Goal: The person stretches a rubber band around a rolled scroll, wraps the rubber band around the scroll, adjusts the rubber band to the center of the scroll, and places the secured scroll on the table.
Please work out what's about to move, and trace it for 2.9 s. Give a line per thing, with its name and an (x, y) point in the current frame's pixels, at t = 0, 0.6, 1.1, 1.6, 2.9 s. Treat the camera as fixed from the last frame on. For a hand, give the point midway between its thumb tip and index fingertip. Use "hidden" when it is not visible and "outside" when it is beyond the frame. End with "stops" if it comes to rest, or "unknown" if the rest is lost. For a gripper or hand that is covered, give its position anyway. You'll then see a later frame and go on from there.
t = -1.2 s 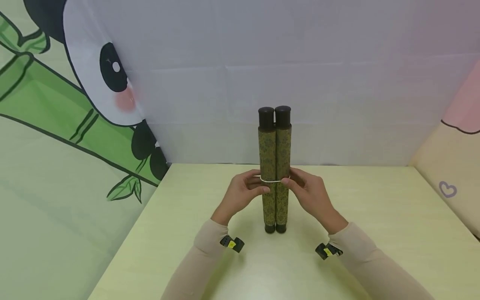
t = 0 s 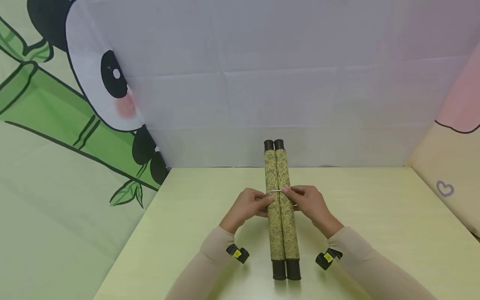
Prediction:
rolled green-gold scroll with black ends and rubber band: (279, 198) (277, 206) (276, 215) stops
left hand: (267, 199) (265, 206) (263, 214) (263, 216) (270, 210)
right hand: (277, 189) (275, 199) (275, 209) (275, 212) (306, 212)

